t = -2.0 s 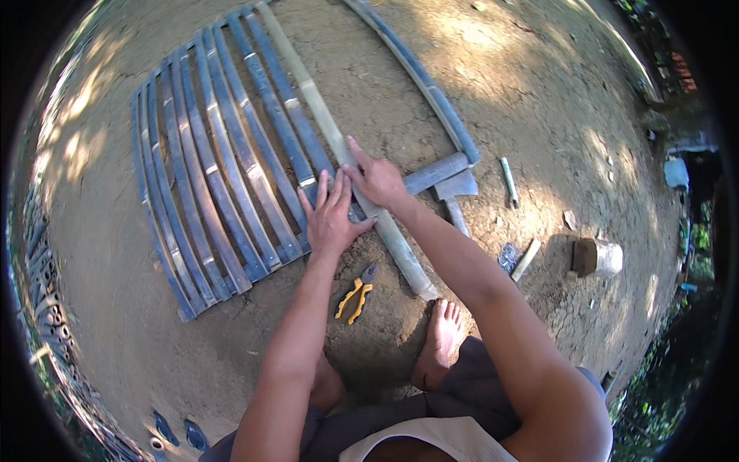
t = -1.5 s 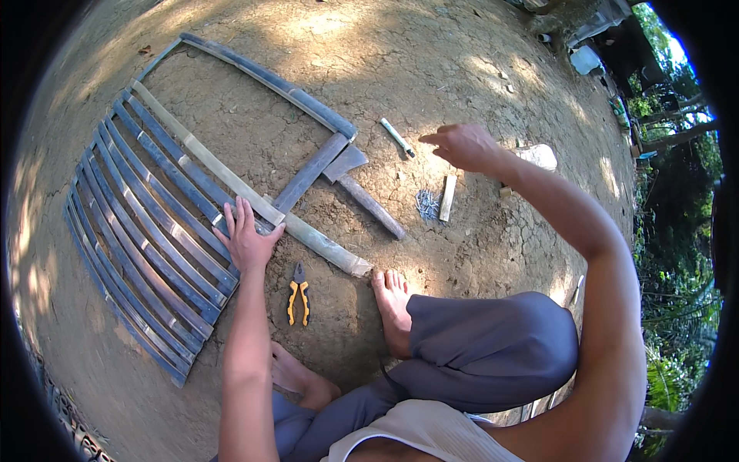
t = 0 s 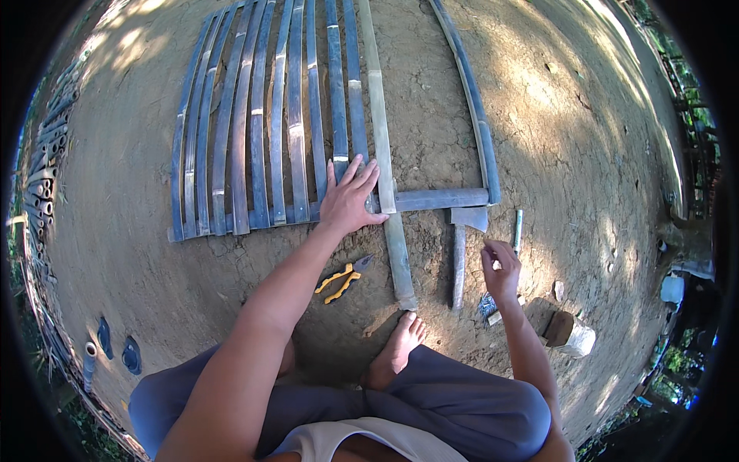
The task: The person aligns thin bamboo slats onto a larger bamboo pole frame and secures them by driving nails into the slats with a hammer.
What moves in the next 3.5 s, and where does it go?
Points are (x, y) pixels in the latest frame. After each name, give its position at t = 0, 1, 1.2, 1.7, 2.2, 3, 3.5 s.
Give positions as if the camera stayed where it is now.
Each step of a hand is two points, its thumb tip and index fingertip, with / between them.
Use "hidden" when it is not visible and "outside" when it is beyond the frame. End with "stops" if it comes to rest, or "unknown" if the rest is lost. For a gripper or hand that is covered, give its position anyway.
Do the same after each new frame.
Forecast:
hatchet with wooden handle: (461, 245) (461, 245) (461, 245) (461, 245) (463, 248) (425, 232) (421, 228)
small metal nail: (486, 246) (395, 203) (394, 203) stops
left hand: (383, 219)/(375, 168) (386, 221)/(379, 170) (386, 221)/(378, 170) (387, 208)/(388, 193) (385, 202)/(385, 198) stops
right hand: (483, 251)/(485, 242) (397, 204)/(398, 200) (397, 205)/(398, 201) (399, 205)/(393, 197) (446, 230)/(460, 215) (414, 235)/(429, 211) (418, 237)/(432, 216)

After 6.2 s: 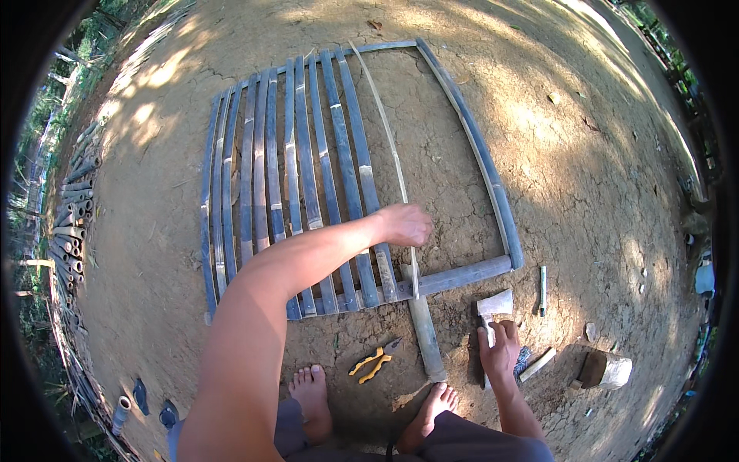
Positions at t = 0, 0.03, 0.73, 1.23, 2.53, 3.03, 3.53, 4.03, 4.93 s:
pale bamboo slat: (390, 148) (390, 148) (391, 168) (388, 171) (386, 176) (382, 141) (380, 134) (378, 137) (376, 79)
left hand: (414, 237)/(410, 236) (413, 238)/(410, 236) (405, 240)/(406, 239) (427, 236)/(426, 232) (432, 234)/(420, 241) (436, 193)/(421, 197) (425, 160)/(418, 134) (426, 169)/(418, 140) (482, 175)/(424, 153)
right hand: (481, 331)/(490, 322) (476, 330)/(485, 321) (428, 286)/(431, 271) (417, 280)/(420, 280) (435, 268)/(435, 267) (408, 275)/(419, 273) (408, 283)/(418, 282) (405, 282)/(421, 288) (517, 319)/(511, 327)

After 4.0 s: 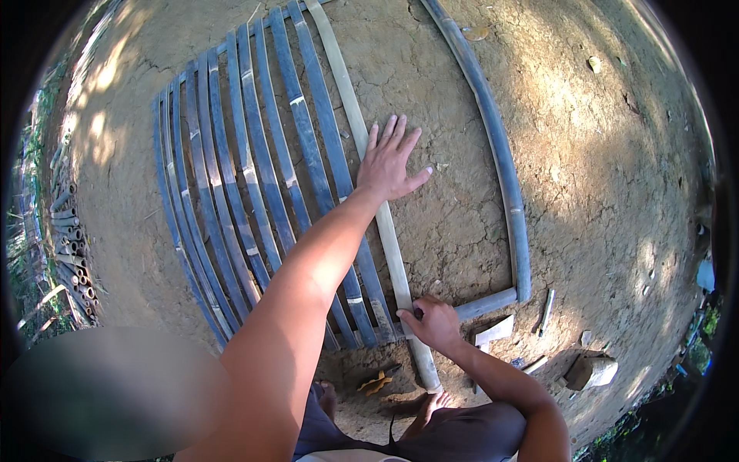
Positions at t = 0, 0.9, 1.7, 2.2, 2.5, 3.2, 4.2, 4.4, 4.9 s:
pale bamboo slat: (359, 129) (316, 223) (273, 424) (281, 412) (282, 408) (286, 431) (296, 407) (297, 402) (287, 422)
left hand: (427, 170)/(416, 126) (487, 366)/(417, 302) (280, 423)/(278, 419) (294, 408)/(291, 404) (299, 400)/(297, 396) (278, 397)/(278, 394) (331, 379)/(327, 370) (338, 373)/(335, 363) (279, 400)/(278, 389)
right hand: (402, 314)/(419, 314) (499, 398)/(495, 396) (388, 460)/(388, 457) outside outside outside (430, 433)/(406, 452) (424, 441)/(399, 457) (437, 408)/(404, 437)

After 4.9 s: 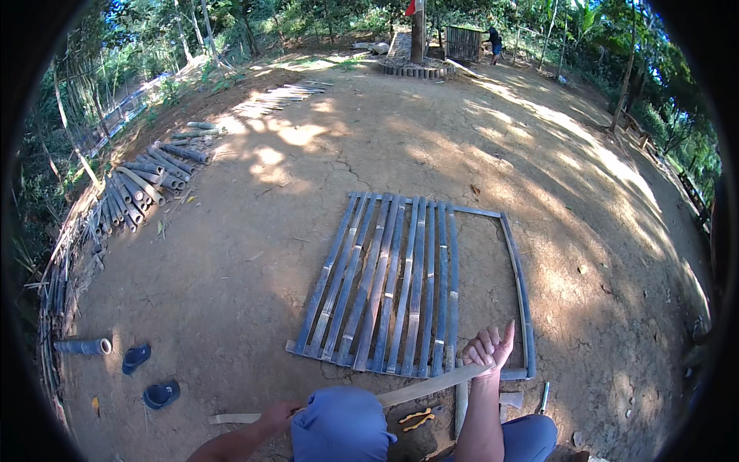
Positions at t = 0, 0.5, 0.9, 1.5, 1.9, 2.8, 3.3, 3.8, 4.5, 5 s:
pale bamboo slat: (341, 409) (337, 418) (340, 414) (347, 414) (356, 403) (351, 406) (367, 397) (361, 407) stops
left hand: (309, 414)/(305, 411) (325, 422)/(314, 418) unknown
right hand: (513, 322)/(497, 346) (535, 337)/(509, 367) (510, 327)/(494, 351) (514, 339)/(493, 364) (506, 326)/(487, 345) (500, 333)/(478, 355) (498, 323)/(479, 340) (536, 328)/(509, 350) (517, 331)/(497, 349) (527, 333)/(502, 354)

